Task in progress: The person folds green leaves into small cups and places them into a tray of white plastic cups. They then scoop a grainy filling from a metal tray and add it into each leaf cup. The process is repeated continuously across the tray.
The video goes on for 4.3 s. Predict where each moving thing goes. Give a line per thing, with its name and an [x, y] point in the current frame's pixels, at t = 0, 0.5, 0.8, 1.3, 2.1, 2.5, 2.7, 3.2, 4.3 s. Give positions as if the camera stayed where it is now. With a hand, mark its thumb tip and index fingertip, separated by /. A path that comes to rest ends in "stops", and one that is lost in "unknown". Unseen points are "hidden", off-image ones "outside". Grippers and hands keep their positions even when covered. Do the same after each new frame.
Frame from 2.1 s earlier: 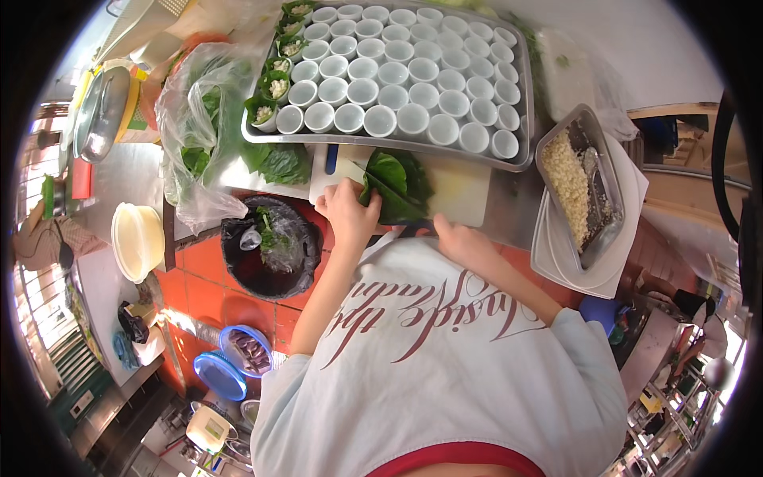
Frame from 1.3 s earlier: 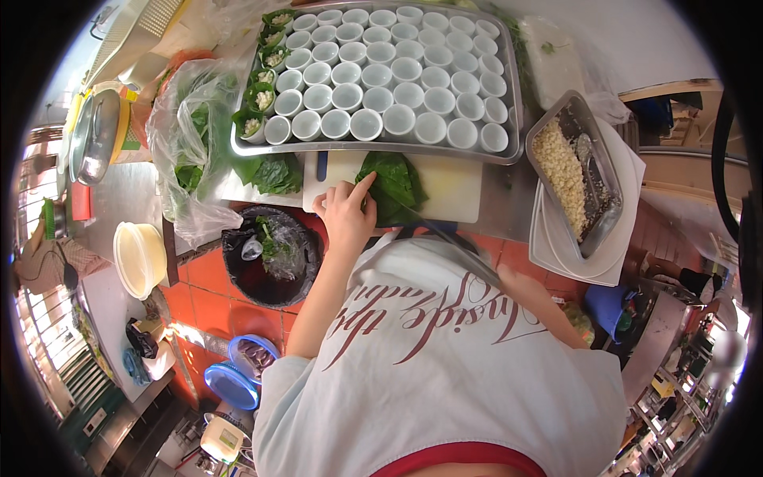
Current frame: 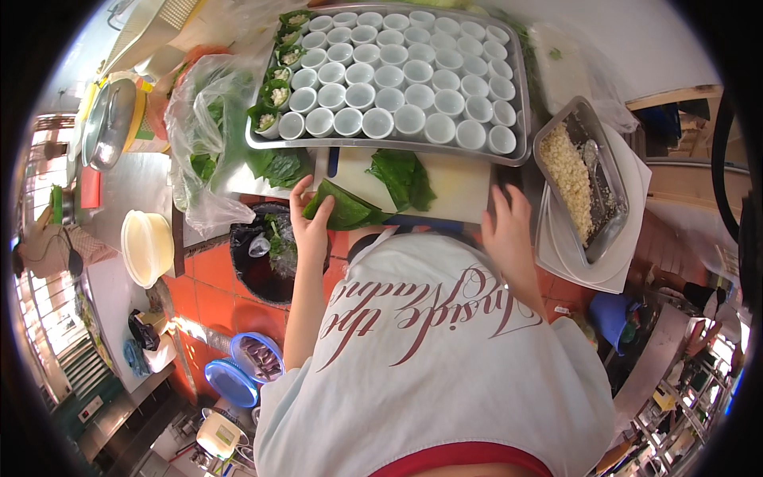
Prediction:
stack of cut green leaves: [343, 207] [344, 201] [393, 182] [382, 178] stops
green leaf piece: hidden hidden hidden [435, 174] [458, 195] [454, 218] [458, 215] [461, 223] [443, 204]
left hand: [332, 201]/[313, 178] [325, 195]/[311, 179] [373, 179]/[367, 168] [424, 167]/[421, 159] [431, 180]/[436, 176] [401, 220]/[388, 184] [432, 221]/[413, 198] [367, 236]/[376, 217] [441, 182]/[440, 178]
right hand: [485, 215]/[495, 189] [420, 194]/[409, 178] [449, 189]/[444, 175] [449, 172]/[440, 156] [466, 192]/[478, 173] [460, 211]/[461, 185] [462, 205]/[465, 180] [465, 215]/[466, 190] [616, 197]/[614, 191]

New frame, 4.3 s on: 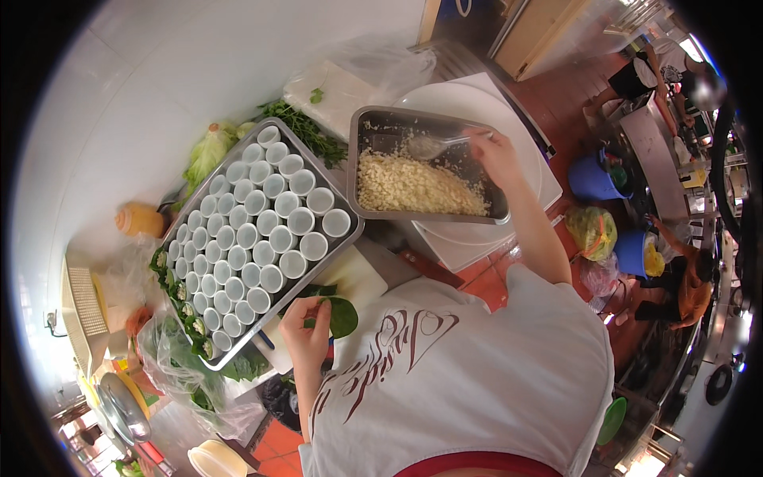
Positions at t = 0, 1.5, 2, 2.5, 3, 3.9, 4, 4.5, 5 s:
metal spoon: [426, 147] [403, 144] stops
green leaf piece: [339, 316] [337, 194] [227, 340] stops
green leaf piece: hidden hidden hidden hidden [319, 316] [321, 315] [320, 310] [316, 299] [344, 279]
left hand: [324, 304]/[321, 301] [314, 200]/[316, 198] [218, 351]/[217, 350] [243, 344]/[241, 342] [312, 323]/[301, 323] [309, 315]/[311, 312] [300, 311]/[303, 306] [308, 296]/[293, 289] [341, 285]/[335, 278]
right hand: [472, 139]/[466, 135] [449, 136]/[450, 126] [450, 131]/[452, 114] [334, 302]/[327, 294] [330, 303]/[328, 297] [332, 311]/[322, 294] [332, 307]/[324, 290] [341, 287]/[321, 289] [352, 285]/[336, 268]

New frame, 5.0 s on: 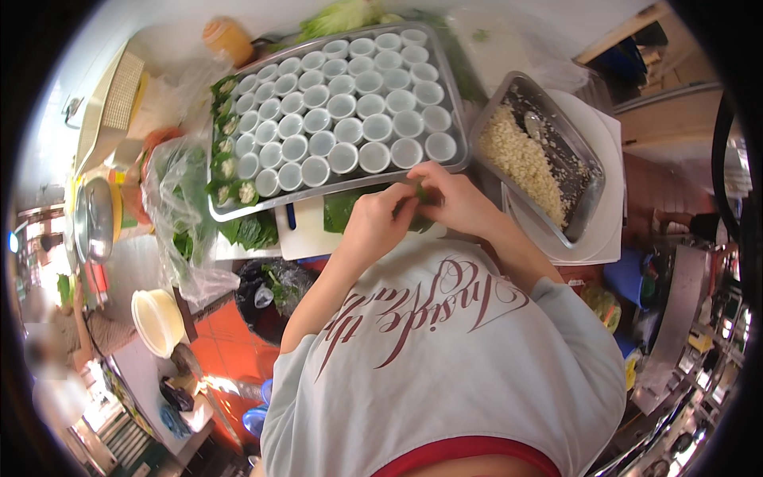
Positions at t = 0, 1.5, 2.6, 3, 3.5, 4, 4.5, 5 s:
green leaf piece: [418, 200] [408, 188] [402, 214] [400, 208] [423, 179] [505, 136] [500, 129] [266, 133]
left hand: [411, 204]/[410, 194] [388, 178]/[377, 166] [399, 202]/[395, 199] [398, 192]/[396, 193] [419, 165]/[417, 168] [492, 127]/[489, 129] [486, 120]/[484, 123] [257, 141]/[260, 141]
right hand: [421, 211]/[417, 185] [419, 185]/[408, 172] [562, 166]/[567, 142] [562, 154]/[558, 143] [572, 142]/[559, 140] [593, 153]/[580, 147] [582, 169]/[577, 159] [602, 162]/[614, 157]

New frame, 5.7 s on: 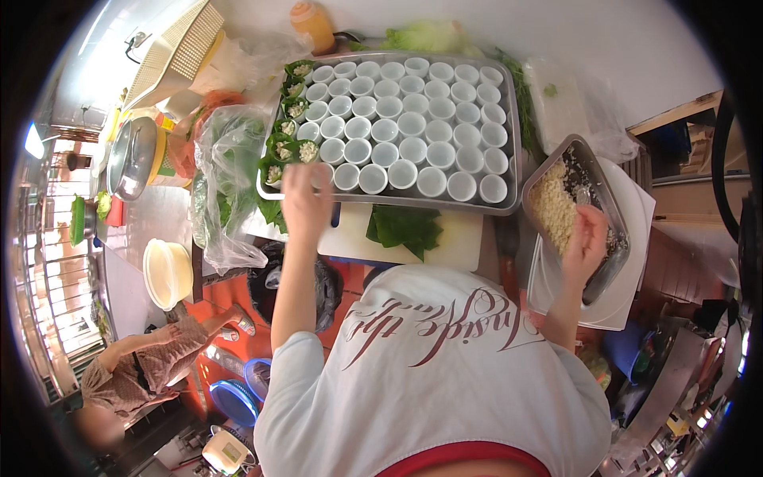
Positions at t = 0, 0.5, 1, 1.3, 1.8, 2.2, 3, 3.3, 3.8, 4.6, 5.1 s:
metal spoon: [582, 197] [582, 197] [582, 197] [582, 197] [582, 197] [582, 197] [606, 234] [584, 198] [608, 213] [628, 204] [594, 200]
green leaf piece: hidden hidden [446, 243] [444, 242] [453, 245] [469, 257] [440, 240] [484, 210] [542, 200] [539, 186] [454, 138]
left hand: [333, 183]/[325, 172] [383, 242]/[386, 226] [420, 259]/[422, 251] [431, 245]/[419, 215] [445, 246]/[452, 229] [467, 257]/[473, 250] [444, 224]/[444, 221] [483, 194]/[482, 193] [538, 184]/[536, 184] [530, 171]/[528, 171] [434, 129]/[436, 130]
right hand: [579, 217]/[580, 207] [497, 278]/[497, 272] [454, 244]/[444, 245] [454, 230]/[449, 221] [456, 245]/[461, 231] [465, 262]/[479, 239] [624, 240]/[623, 235] [606, 209]/[598, 204] [608, 232]/[605, 221] [616, 222]/[612, 211] [618, 222]/[625, 217]

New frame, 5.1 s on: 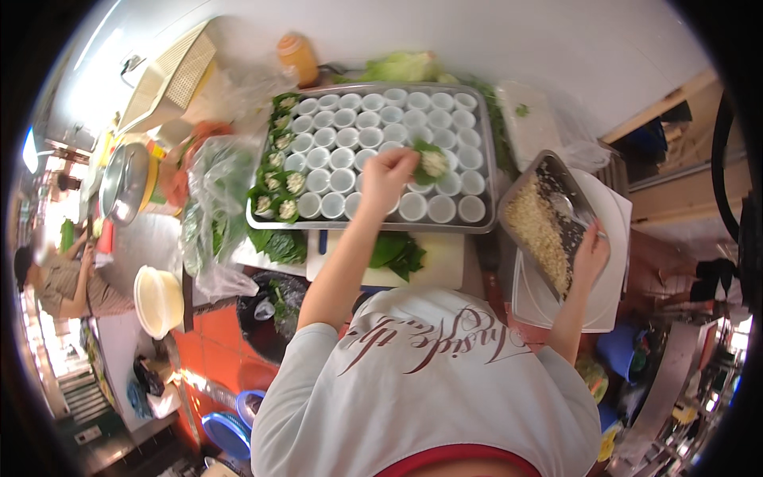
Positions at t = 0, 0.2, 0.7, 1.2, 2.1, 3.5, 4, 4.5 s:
metal spoon: [563, 205] [561, 212] [561, 212] [561, 212] [561, 212] [573, 231] [576, 205] [557, 208]
green leaf piece: [430, 163] [316, 153] [292, 163] stops
green leaf piece: hidden hidden hidden hidden [417, 260] [451, 251] [539, 210] [509, 184]
left hand: [411, 156]/[414, 157] [306, 152]/[308, 151] [287, 159]/[277, 157] [377, 266]/[378, 253] [411, 254]/[407, 240] [438, 235]/[438, 233] [526, 200]/[524, 202] [489, 170]/[491, 169]
right hand: [594, 226]/[602, 220] [609, 236]/[622, 233] [587, 219]/[595, 209] [534, 219]/[532, 213] [436, 263]/[431, 244] [579, 241]/[578, 234] [594, 246]/[592, 237] [573, 239]/[575, 231]

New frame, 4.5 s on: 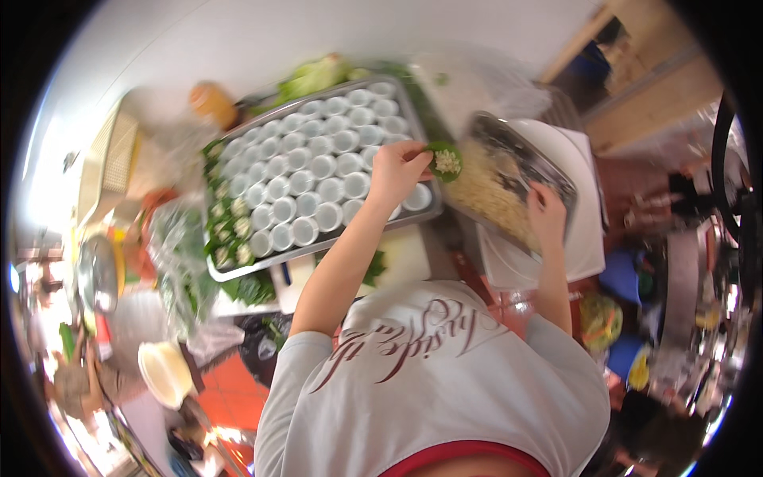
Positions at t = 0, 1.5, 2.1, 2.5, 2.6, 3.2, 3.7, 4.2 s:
green leaf piece: [445, 161] [238, 187] stops
green leaf piece: hidden [349, 262] [355, 264] [362, 261] [361, 265] [373, 257] [391, 259] [390, 265]
left hand: [422, 152]/[424, 151] [340, 271]/[321, 267] [348, 273]/[335, 267] [355, 266]/[352, 252] [355, 262]/[351, 248] [357, 251]/[349, 254] [386, 259]/[384, 245] [385, 250]/[385, 244]
right hand: [533, 193]/[534, 184] [461, 199]/[457, 194] [392, 261]/[384, 232] [380, 255]/[370, 242] [383, 260]/[371, 249] [386, 247]/[381, 237] [401, 253]/[394, 240] [506, 190]/[514, 167]

